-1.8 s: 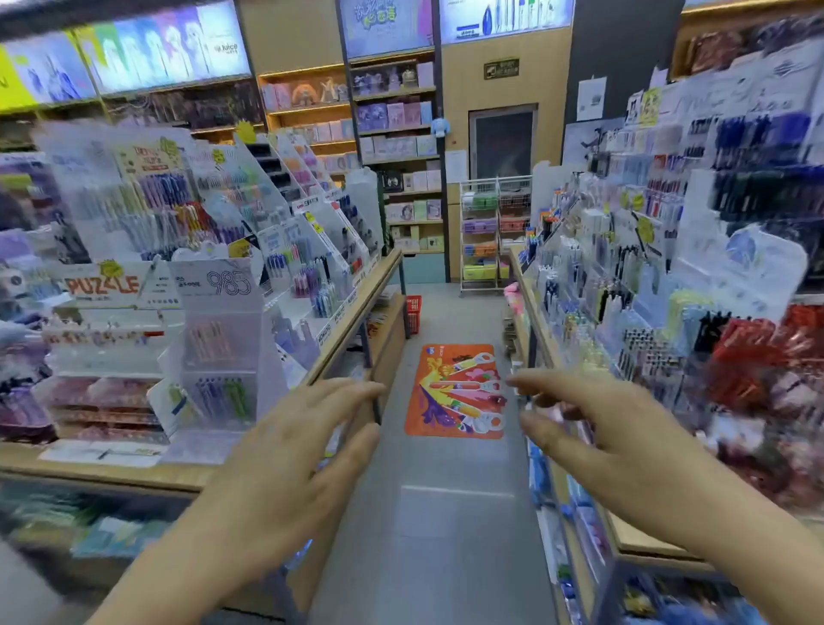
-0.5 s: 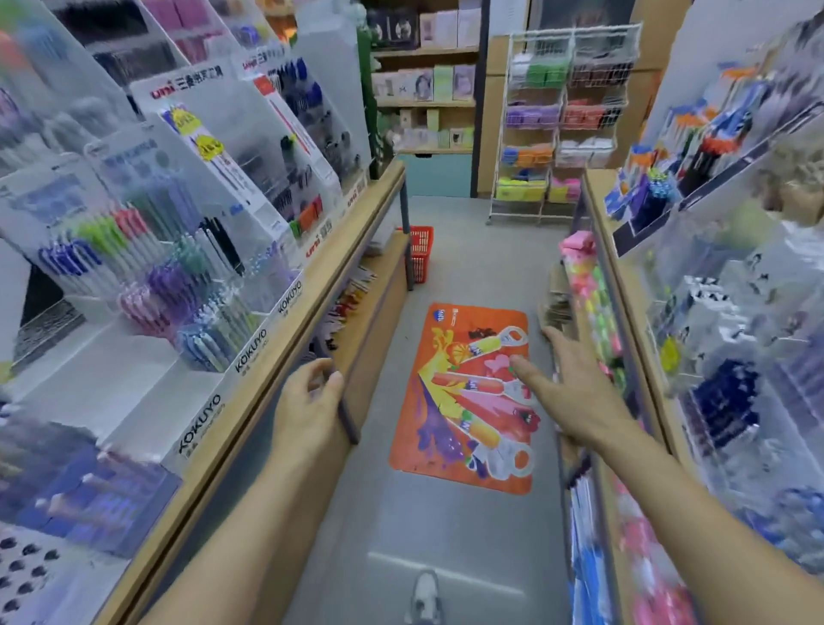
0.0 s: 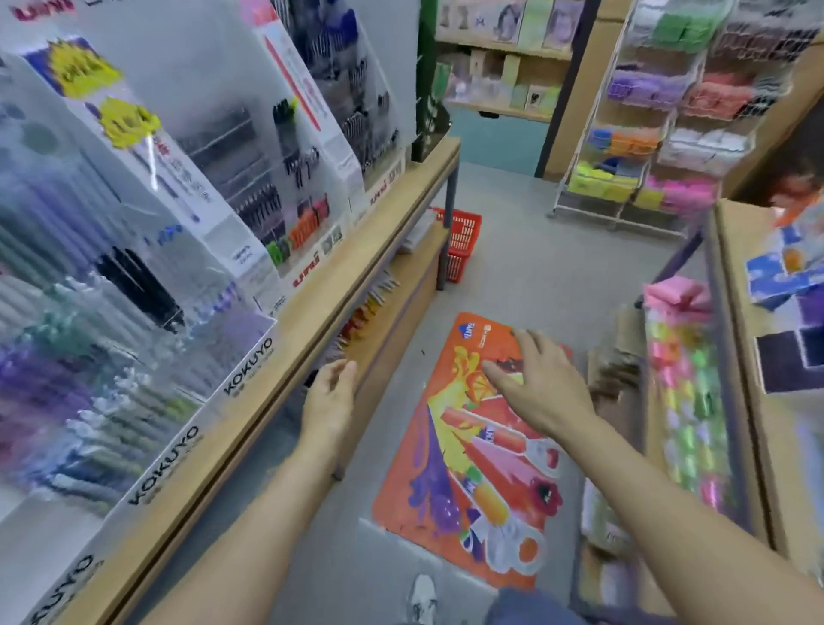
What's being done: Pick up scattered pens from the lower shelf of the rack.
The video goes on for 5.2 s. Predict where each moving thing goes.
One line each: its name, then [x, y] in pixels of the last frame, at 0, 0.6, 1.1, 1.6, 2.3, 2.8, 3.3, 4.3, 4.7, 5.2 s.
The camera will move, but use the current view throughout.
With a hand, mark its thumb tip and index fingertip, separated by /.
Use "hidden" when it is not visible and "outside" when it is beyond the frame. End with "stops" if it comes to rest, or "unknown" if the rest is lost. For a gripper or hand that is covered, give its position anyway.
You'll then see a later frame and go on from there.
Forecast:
pile of assorted pens: [364, 313] [364, 313] [364, 313] [332, 328] [328, 330] [339, 322] [341, 319] [327, 329] [332, 334] [337, 329]
left hand: [351, 363]/[354, 362] [397, 337]/[387, 340] [380, 313]/[362, 313] [361, 296]/[347, 290] [310, 336]/[285, 345] [318, 319]/[296, 320] [323, 314]/[299, 315] [271, 366]/[250, 367] [305, 344]/[287, 346] [361, 329]/[362, 322]
right hand: [485, 359]/[515, 326] [443, 274]/[447, 262] [395, 281]/[398, 269] [360, 283]/[357, 280] [336, 307]/[330, 284] [346, 280]/[340, 276] [353, 275]/[357, 282] [335, 306]/[337, 288] stops

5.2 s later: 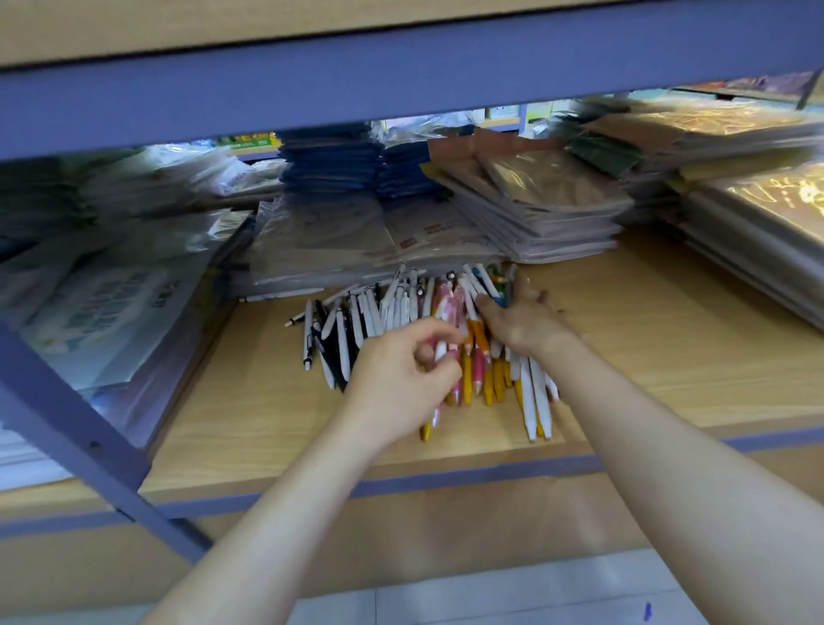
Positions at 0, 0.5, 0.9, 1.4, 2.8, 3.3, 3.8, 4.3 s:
pile of assorted pens: [431, 329] [420, 334] [412, 338] [439, 324] [429, 333] [432, 325] [437, 323] [465, 326]
left hand: [453, 358]/[472, 341] [337, 273]/[299, 274] [406, 272]/[367, 277] [430, 261]/[413, 268] [525, 448]/[522, 423] [526, 384]/[515, 378] [506, 362]/[491, 351] [551, 384]/[513, 357]
right hand: [479, 294]/[520, 268] [442, 284]/[507, 262] [410, 293]/[484, 253] [431, 274]/[476, 247] [465, 278]/[505, 261] [517, 289]/[550, 273] [502, 317]/[556, 302] [552, 299]/[551, 312]

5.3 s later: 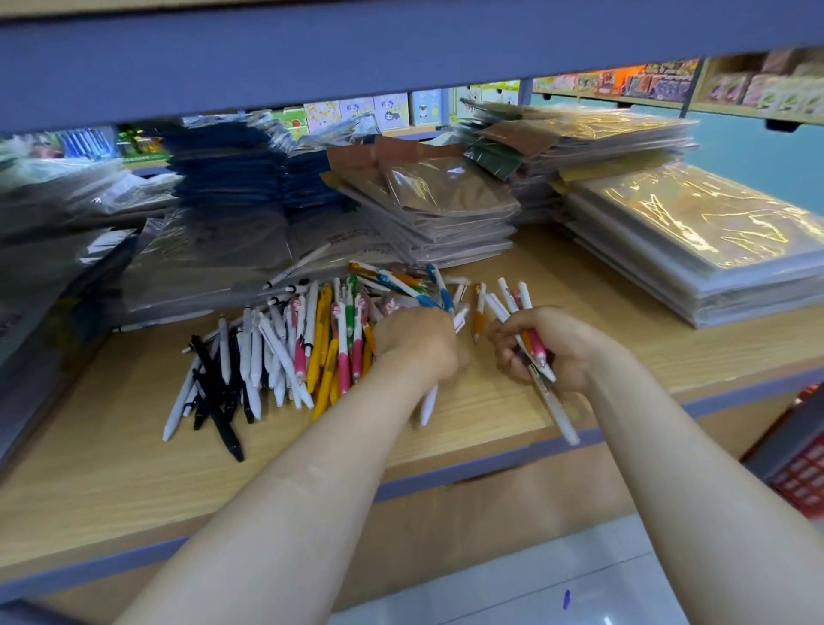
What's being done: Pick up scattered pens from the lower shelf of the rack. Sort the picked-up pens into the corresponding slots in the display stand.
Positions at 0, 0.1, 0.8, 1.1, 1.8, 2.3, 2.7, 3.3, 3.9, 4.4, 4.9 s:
bunch of white, pink and orange pens: [525, 332] [525, 330] [552, 305] [589, 337] hidden hidden hidden hidden hidden hidden hidden
bunch of white pens: [438, 367] [431, 361] [445, 343] [456, 376] hidden hidden hidden hidden hidden hidden hidden
translucent gray pen: [554, 406] [536, 398] [513, 315] [535, 347] hidden hidden hidden hidden hidden hidden hidden
frosted pen with reddish tip: hidden hidden [482, 291] [498, 306] hidden hidden hidden hidden hidden hidden hidden
left hand: [460, 344]/[437, 343] [465, 324]/[447, 340] [496, 330]/[476, 345] [518, 351]/[513, 377] unknown
right hand: [494, 336]/[491, 333] [495, 326]/[493, 320] [533, 278]/[510, 266] [557, 320]/[564, 329] unknown

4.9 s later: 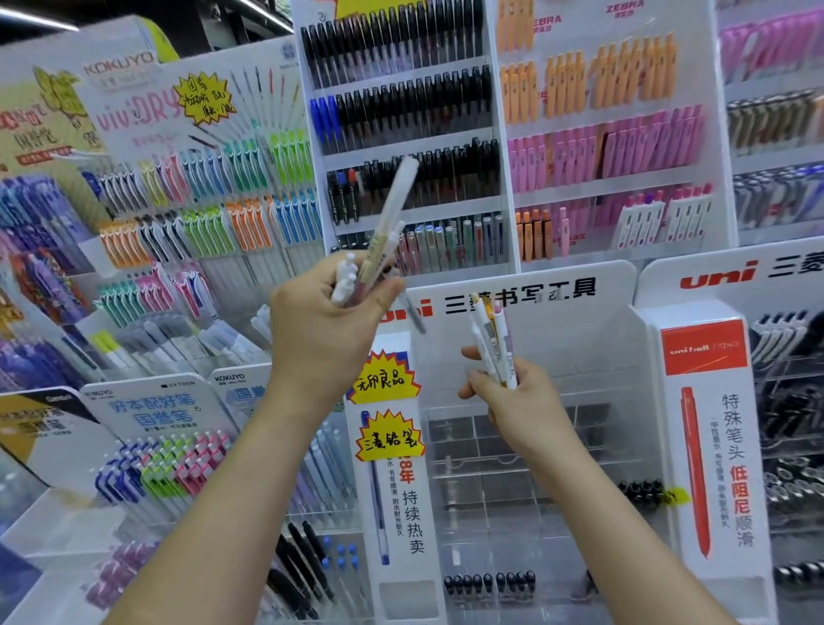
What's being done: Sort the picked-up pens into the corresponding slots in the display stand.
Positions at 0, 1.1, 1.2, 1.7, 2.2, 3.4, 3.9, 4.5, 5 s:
bunch of white, pink and orange pens: [496, 345] [557, 328] [557, 328] [560, 333] [564, 369] [82, 581] [105, 511] [39, 507] [23, 532]
bunch of white pens: [363, 273] [492, 306] [494, 305] [502, 314] [446, 328] hidden hidden hidden hidden
translucent gray pen: [407, 307] [500, 359] [500, 363] [514, 385] hidden hidden hidden hidden hidden
frosted pen with reddish tip: [386, 225] [513, 288] [514, 290] [521, 303] [439, 259] outside outside outside outside
white click pen: hidden hidden hidden hidden hidden hidden [58, 536] outside outside
left hand: [402, 277]/[393, 259] [506, 331]/[479, 339] [509, 334]/[483, 336] [512, 344]/[479, 341] [472, 280]/[481, 307] outside [32, 495]/[55, 484] outside outside
right hand: [474, 366]/[464, 348] [525, 357]/[523, 356] [525, 357]/[523, 356] [525, 357]/[522, 354] [523, 358]/[501, 357] outside [59, 547]/[77, 568] [13, 538]/[2, 558] outside/[0, 551]

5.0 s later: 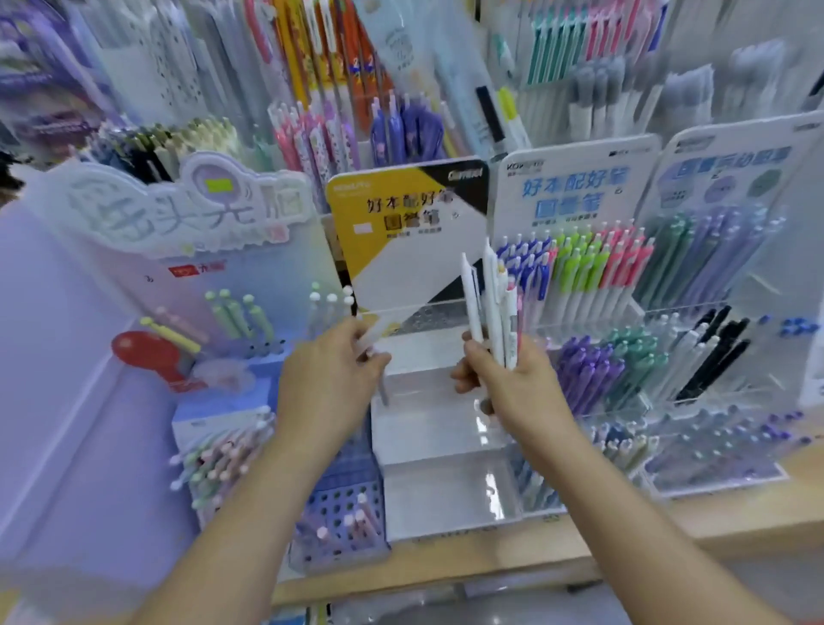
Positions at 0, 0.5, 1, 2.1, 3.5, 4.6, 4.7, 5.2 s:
bunch of white, pink and orange pens: [496, 316] [469, 343] [471, 393] [480, 420] [473, 447] [484, 468] [481, 468] [488, 467]
frosted pen with reddish tip: [373, 335] [362, 346] [381, 437] [390, 453] [406, 413] [392, 440] [395, 446] [408, 442]
white click pen: [381, 380] [369, 384] [381, 469] [388, 484] hidden hidden hidden hidden
white click pen: hidden hidden hidden hidden [439, 451] [396, 478] [399, 482] [401, 484]
left hand: [388, 342]/[373, 341] [374, 350]/[354, 351] [396, 439]/[378, 426] [397, 452]/[374, 473] [436, 431]/[440, 422] [401, 452]/[387, 452] [402, 457]/[390, 456] [409, 443]/[393, 448]
right hand: [466, 341]/[460, 341] [447, 367]/[441, 365] [443, 422]/[445, 417] [440, 453]/[454, 454] [447, 478]/[454, 476] [462, 485]/[454, 474] [459, 486]/[450, 474] [465, 484]/[458, 475]

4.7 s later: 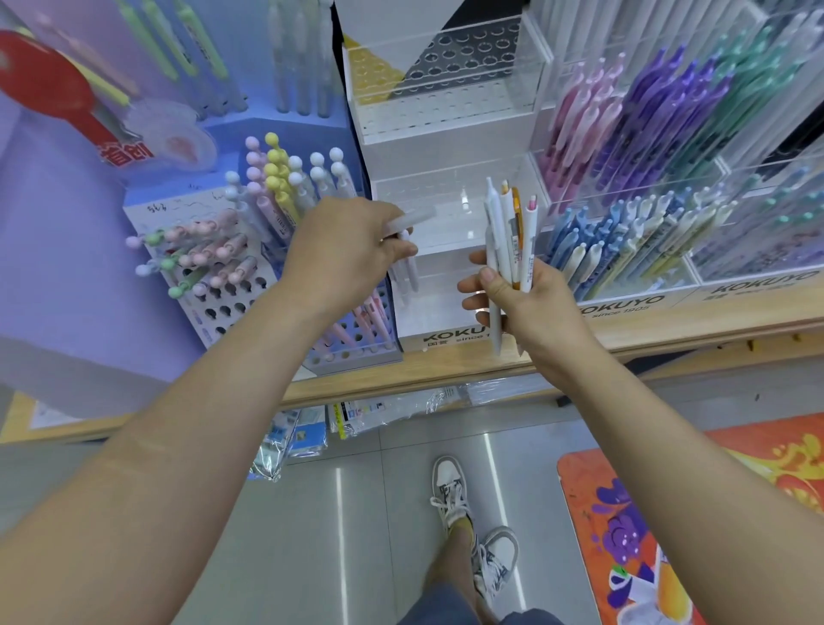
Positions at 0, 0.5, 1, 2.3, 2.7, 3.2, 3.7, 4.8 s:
bunch of white, pink and orange pens: [510, 247] [518, 245] [511, 276] [561, 251] [553, 254] [537, 260] [536, 257] [570, 274]
frosted pen with reddish tip: [404, 223] [420, 224] [412, 224] [421, 214] [427, 211] [435, 240] [442, 225] [358, 101]
white click pen: [411, 265] [413, 273] [413, 272] hidden hidden hidden hidden [401, 248]
white click pen: hidden hidden [491, 297] [419, 247] [426, 247] [424, 268] [424, 263] [416, 246]
white click pen: hidden hidden hidden hidden hidden hidden [524, 239] [437, 192]
left hand: [414, 234]/[398, 238] [421, 223]/[401, 235] [422, 223]/[406, 230] [429, 224]/[426, 218] [438, 227]/[432, 226] [433, 240]/[413, 253] [427, 224]/[422, 234] [433, 147]/[418, 129]
right hand: [483, 268]/[472, 258] [489, 266]/[482, 258] [487, 270]/[454, 260] [534, 271]/[523, 285] [527, 269]/[512, 282] [514, 277]/[494, 290] [508, 266]/[486, 277] [532, 278]/[521, 298]

